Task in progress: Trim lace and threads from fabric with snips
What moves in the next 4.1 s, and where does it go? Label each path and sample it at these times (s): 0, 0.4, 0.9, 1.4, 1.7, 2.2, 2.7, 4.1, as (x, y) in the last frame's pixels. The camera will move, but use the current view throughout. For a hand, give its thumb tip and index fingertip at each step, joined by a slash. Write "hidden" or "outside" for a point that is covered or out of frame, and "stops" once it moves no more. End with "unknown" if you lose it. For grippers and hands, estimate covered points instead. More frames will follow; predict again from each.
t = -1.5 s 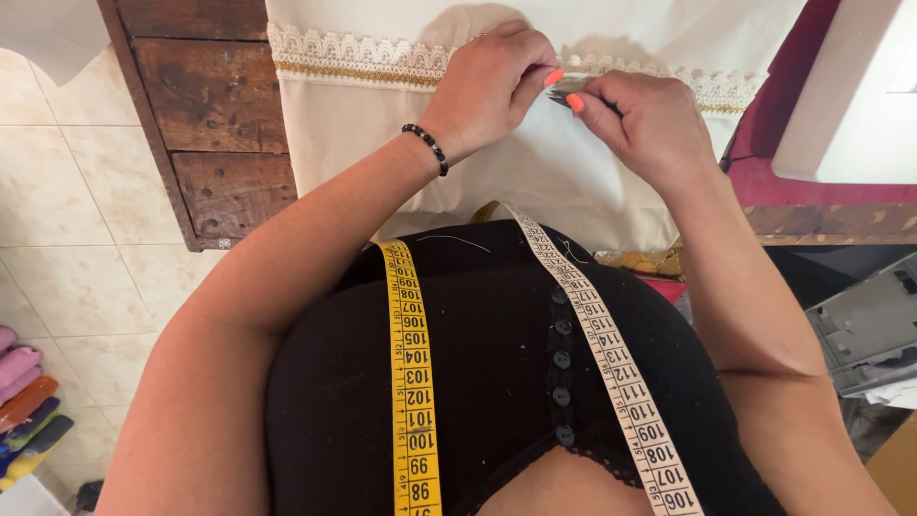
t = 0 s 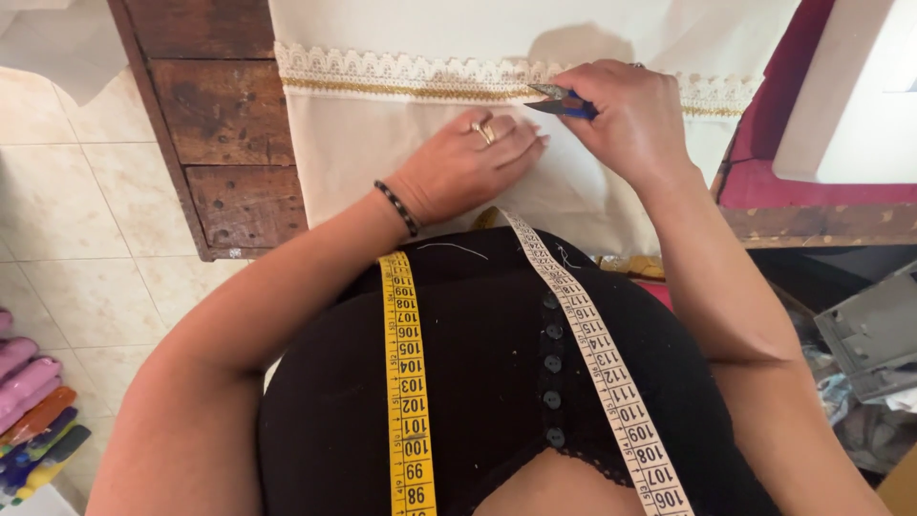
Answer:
blue-handled thread snips: (567, 102) (559, 79) (565, 82) (569, 112) (556, 107) (555, 104) (552, 103) (560, 108)
white fabric with lace trim: (527, 115) (521, 99) (530, 126) (526, 135) stops
left hand: (507, 147)/(543, 137) (510, 157)/(538, 125) (531, 98)/(517, 97) (525, 89)/(515, 99) (518, 90)/(514, 98) stops
right hand: (557, 105)/(558, 84) (559, 93)/(555, 63) (542, 93)/(553, 81) (566, 121)/(584, 139) (555, 116)/(562, 120) (556, 113)/(567, 121) (553, 109)/(565, 128) (565, 114)/(573, 129)

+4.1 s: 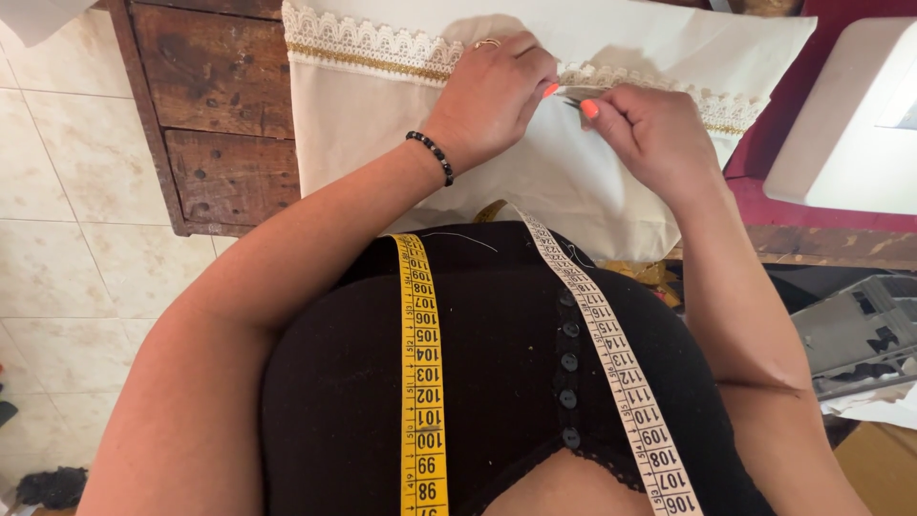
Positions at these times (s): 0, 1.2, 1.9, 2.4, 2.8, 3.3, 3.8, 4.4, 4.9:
right hand: (587, 109)/(591, 124) (573, 106)/(584, 112) (570, 106)/(581, 110) (571, 108)/(581, 113) (571, 104)/(586, 114) (570, 104)/(586, 115) (569, 103)/(584, 113) (571, 108)/(580, 112) (581, 93)/(594, 108)

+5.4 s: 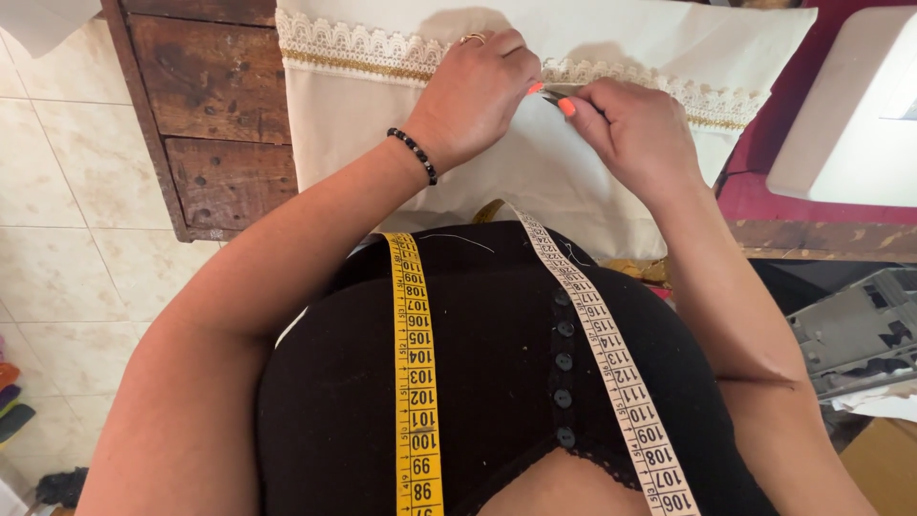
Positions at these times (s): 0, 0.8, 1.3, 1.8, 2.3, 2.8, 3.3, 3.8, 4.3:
blue-handled thread snips: (563, 95) (558, 91) (557, 93) (553, 93) (550, 92) (545, 90) (540, 91) stops
left hand: (520, 77)/(516, 87) (522, 77)/(520, 88) (527, 75)/(522, 85) (531, 72)/(523, 82) (538, 65)/(528, 75) (532, 59)/(526, 70) (530, 58)/(527, 65) (524, 56)/(526, 66) (520, 94)/(514, 75)
right hand: (565, 105)/(581, 115) (556, 99)/(575, 113) (556, 101)/(581, 116) (554, 101)/(584, 118) (554, 100)/(563, 104) (550, 98)/(562, 106) (546, 98)/(564, 108) (538, 100)/(561, 106) (541, 98)/(555, 101)

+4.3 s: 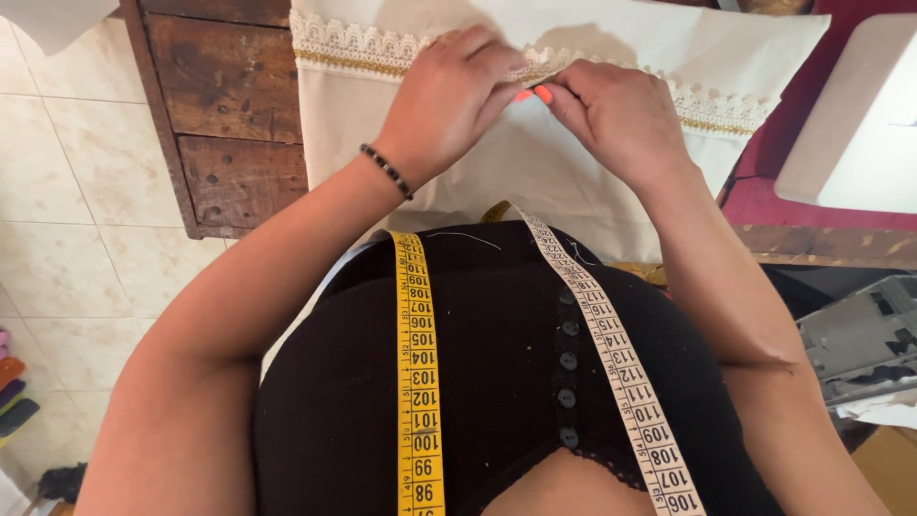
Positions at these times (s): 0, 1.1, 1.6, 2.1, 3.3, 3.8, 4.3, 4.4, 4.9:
blue-handled thread snips: (540, 86) (532, 90) (531, 88) (527, 88) (516, 82) (518, 84) (516, 86) (517, 85) (512, 92)
white fabric with lace trim: (542, 126) (536, 130) (536, 131) (533, 130) (517, 123) stops
left hand: (523, 88)/(517, 68) (499, 76)/(495, 84) (503, 76)/(497, 80) (509, 74)/(498, 78) (499, 55)/(497, 65) (499, 55)/(497, 65) (499, 97)/(479, 88) (490, 80)/(475, 95) (468, 84)/(477, 90)
right hand: (544, 92)/(559, 96) (532, 98)/(558, 105) (534, 95)/(558, 116) (528, 95)/(563, 113) (520, 90)/(539, 96) (521, 91)/(544, 98) (519, 89)/(544, 96) (519, 89)/(544, 98) (515, 98)/(521, 103)

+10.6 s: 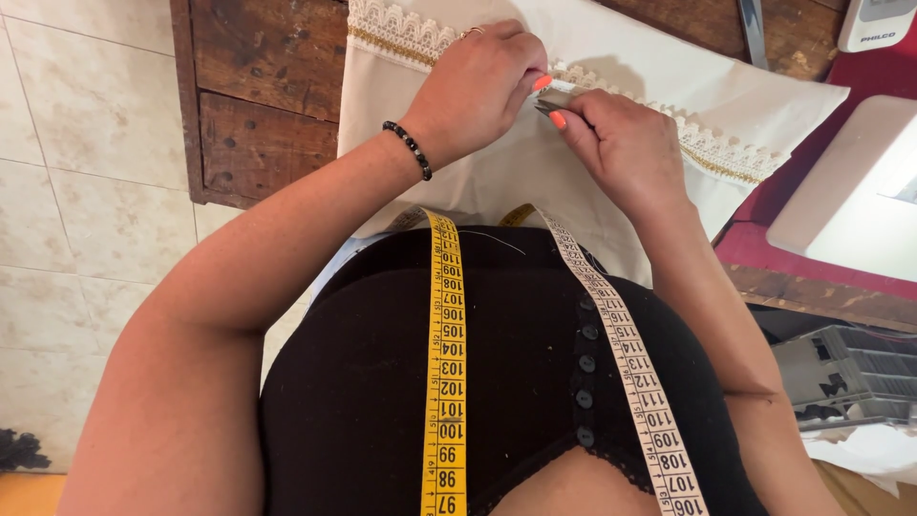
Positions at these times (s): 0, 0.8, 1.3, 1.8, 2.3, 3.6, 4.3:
left hand: (527, 75)/(530, 84) (539, 73)/(531, 83) (542, 65)/(533, 75) (545, 59)/(536, 70) (543, 59)/(539, 69) (544, 51)/(538, 64) (537, 51)/(540, 62)

